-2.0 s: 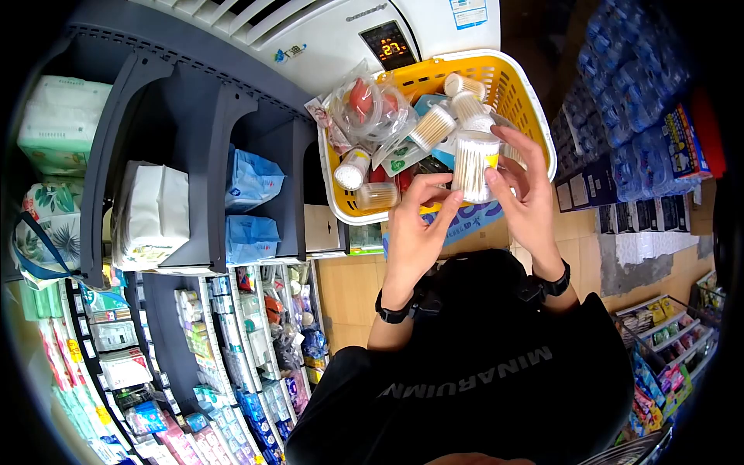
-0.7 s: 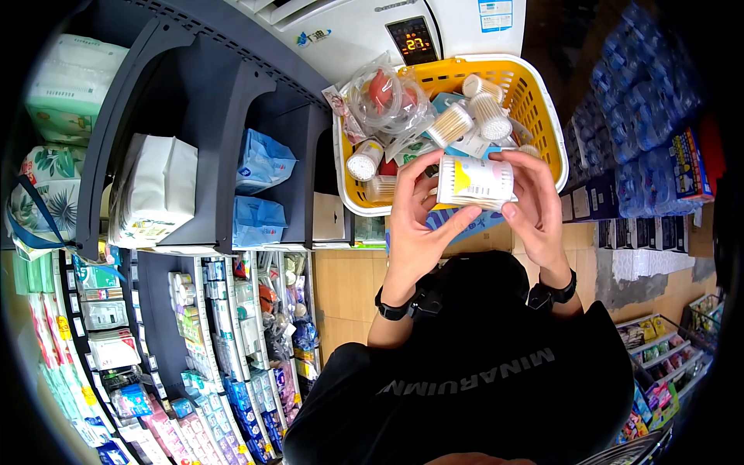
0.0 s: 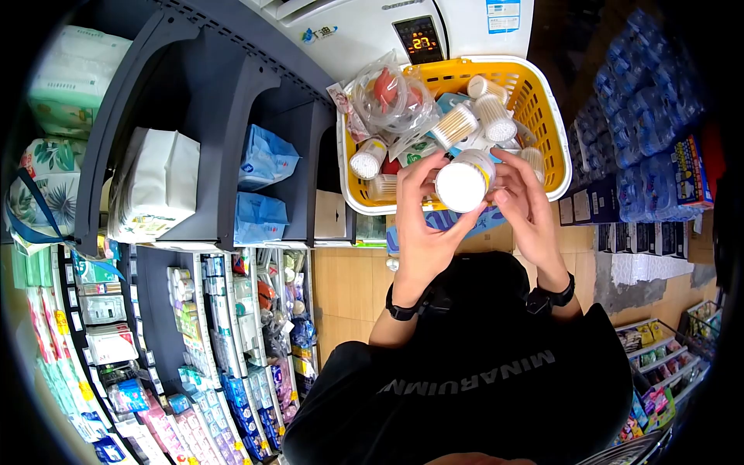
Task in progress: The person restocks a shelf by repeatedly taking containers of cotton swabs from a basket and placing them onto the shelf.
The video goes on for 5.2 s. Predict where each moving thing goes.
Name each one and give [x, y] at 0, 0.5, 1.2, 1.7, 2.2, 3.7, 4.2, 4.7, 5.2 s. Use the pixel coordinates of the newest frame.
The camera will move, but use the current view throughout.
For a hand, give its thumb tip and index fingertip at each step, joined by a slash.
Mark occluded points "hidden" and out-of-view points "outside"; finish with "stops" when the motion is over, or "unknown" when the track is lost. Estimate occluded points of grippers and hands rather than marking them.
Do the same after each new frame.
clear cotton swab container with white lid: [465, 181] [473, 188] [485, 190] [476, 189] [459, 218] [223, 389] [205, 378] [186, 355] [168, 323]
left hand: [477, 208]/[434, 154] [478, 214]/[457, 167] [464, 202]/[452, 172] [465, 212]/[435, 178] [458, 238]/[416, 195] [247, 385]/[228, 377] [223, 381]/[211, 373] [208, 359]/[199, 353] [188, 326]/[180, 322]
right hand: [494, 195]/[494, 152] [485, 212]/[491, 157] [528, 194]/[493, 162] [519, 198]/[510, 163] [493, 230]/[488, 188] [254, 378]/[224, 360] [231, 371]/[209, 351] [206, 353]/[188, 335] [185, 319]/[171, 304]

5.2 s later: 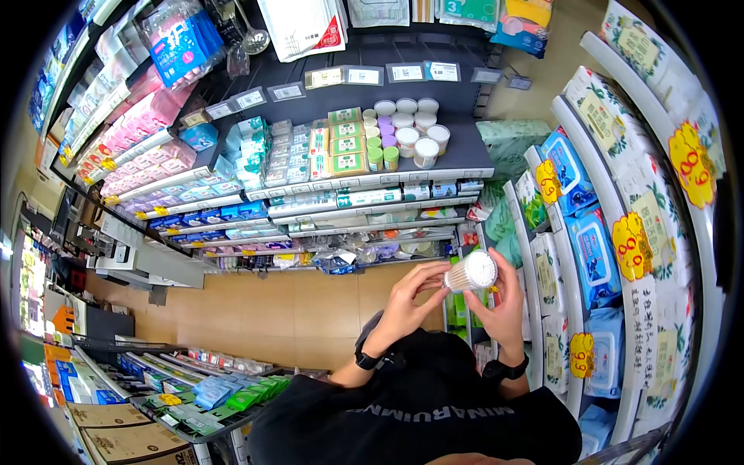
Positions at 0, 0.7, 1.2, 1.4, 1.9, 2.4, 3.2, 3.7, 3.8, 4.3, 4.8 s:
clear cotton swab container with white lid: [471, 273] [460, 142] [458, 109] [454, 113] hidden hidden [448, 114] stops
left hand: [447, 292]/[449, 265] [456, 173]/[451, 151] [451, 136]/[448, 126] [445, 135]/[442, 127] [434, 124]/[434, 117] [428, 126]/[429, 120] [427, 127]/[425, 120] [434, 182]/[434, 171] [433, 208]/[433, 194] [448, 262]/[450, 241] [462, 315]/[473, 297]
right hand: [465, 293]/[491, 251] [460, 157]/[472, 134] [455, 114]/[468, 99] [453, 112]/[461, 100] [449, 113]/[455, 104] [446, 116]/[448, 107] [453, 105]/[467, 97] [469, 154]/[476, 141] [471, 178]/[476, 163] [504, 255]/[504, 235] [504, 333]/[508, 312]

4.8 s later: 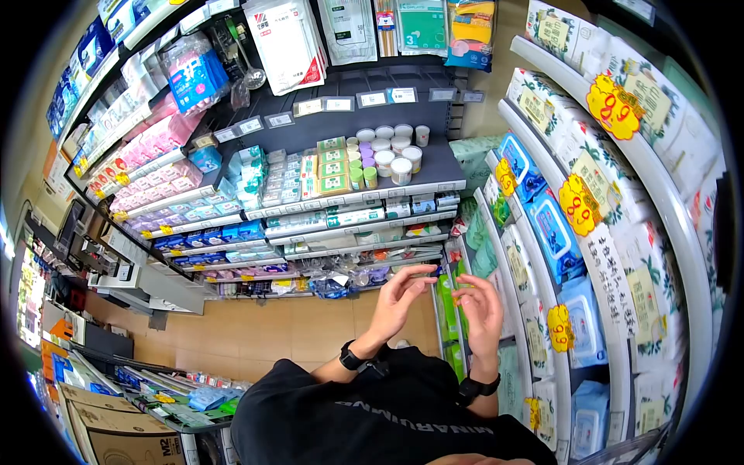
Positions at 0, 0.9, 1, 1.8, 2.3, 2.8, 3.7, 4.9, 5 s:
left hand: [421, 282]/[431, 269] [408, 446]/[424, 439] [420, 461]/[436, 455] outside unknown
right hand: [463, 297]/[464, 277] outside outside unknown

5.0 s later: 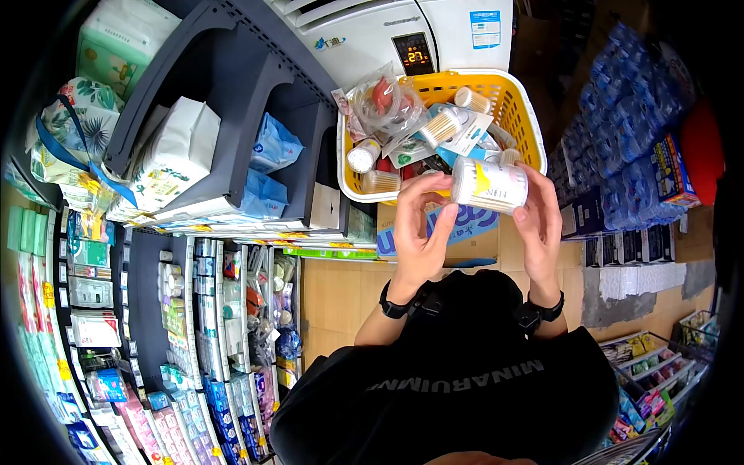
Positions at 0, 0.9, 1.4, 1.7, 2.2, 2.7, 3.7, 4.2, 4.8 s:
clear cotton swab container with white lid: [489, 186] [486, 196] [498, 208] [492, 204] [477, 190] [483, 192] [338, 256] [245, 349] [223, 373]
left hand: [455, 209]/[433, 174] [489, 231]/[460, 175] [495, 236]/[471, 183] [488, 227]/[469, 186] [486, 226]/[444, 174] [459, 214]/[448, 182] [344, 284]/[297, 242] [255, 368]/[222, 347] [230, 389]/[212, 377]
right hand: [514, 209]/[520, 165] [519, 191]/[496, 176] [523, 190]/[499, 181] [514, 192]/[496, 178] [509, 197]/[498, 174] [516, 194]/[499, 177] [361, 271]/[352, 242] [262, 360]/[237, 327] [239, 383]/[215, 357]

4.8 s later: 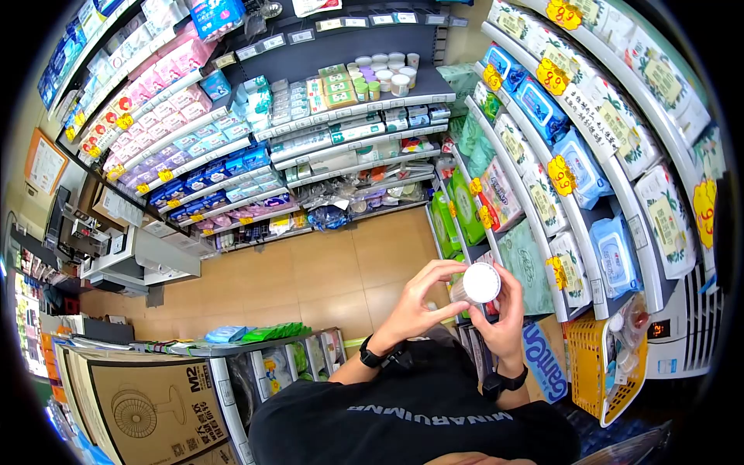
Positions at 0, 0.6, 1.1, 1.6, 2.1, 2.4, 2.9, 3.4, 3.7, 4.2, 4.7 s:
clear cotton swab container with white lid: [478, 285] [472, 188] [461, 134] [439, 90] [433, 65] [431, 62] [428, 65] [427, 64] [427, 66] [426, 65] [426, 60]
left hand: [466, 308]/[467, 271] [468, 199]/[462, 170] [459, 138]/[451, 117] [438, 91]/[431, 79] [418, 53]/[413, 52] [418, 53]/[412, 52] [416, 62]/[413, 59] [416, 66]/[414, 63] [417, 66]/[416, 63] [416, 66]/[415, 63] [420, 59]/[419, 49]
right hand: [469, 310]/[496, 266] [472, 204]/[486, 167] [463, 142]/[470, 117] [439, 95]/[445, 76] [427, 66]/[438, 56] [426, 63]/[437, 55] [425, 67]/[433, 58] [424, 64]/[426, 59] [421, 68]/[429, 59] [422, 66]/[425, 59] [427, 59]/[439, 53]

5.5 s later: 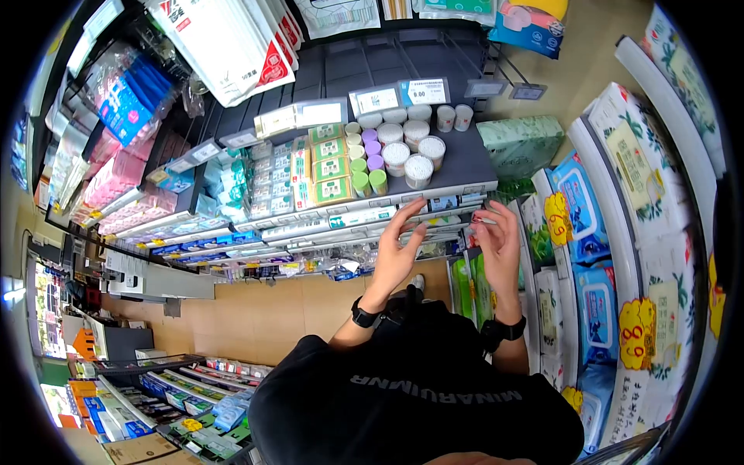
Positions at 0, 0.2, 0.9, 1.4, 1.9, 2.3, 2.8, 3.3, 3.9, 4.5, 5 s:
left hand: [425, 230]/[427, 204] [415, 270]/[414, 246] [398, 392]/[402, 369] [385, 450]/[394, 433] outside outside outside outside outside outside outside
right hand: [480, 226]/[490, 204] [480, 273]/[493, 247] [444, 406]/[459, 382] outside/[430, 458] outside outside outside outside outside unknown

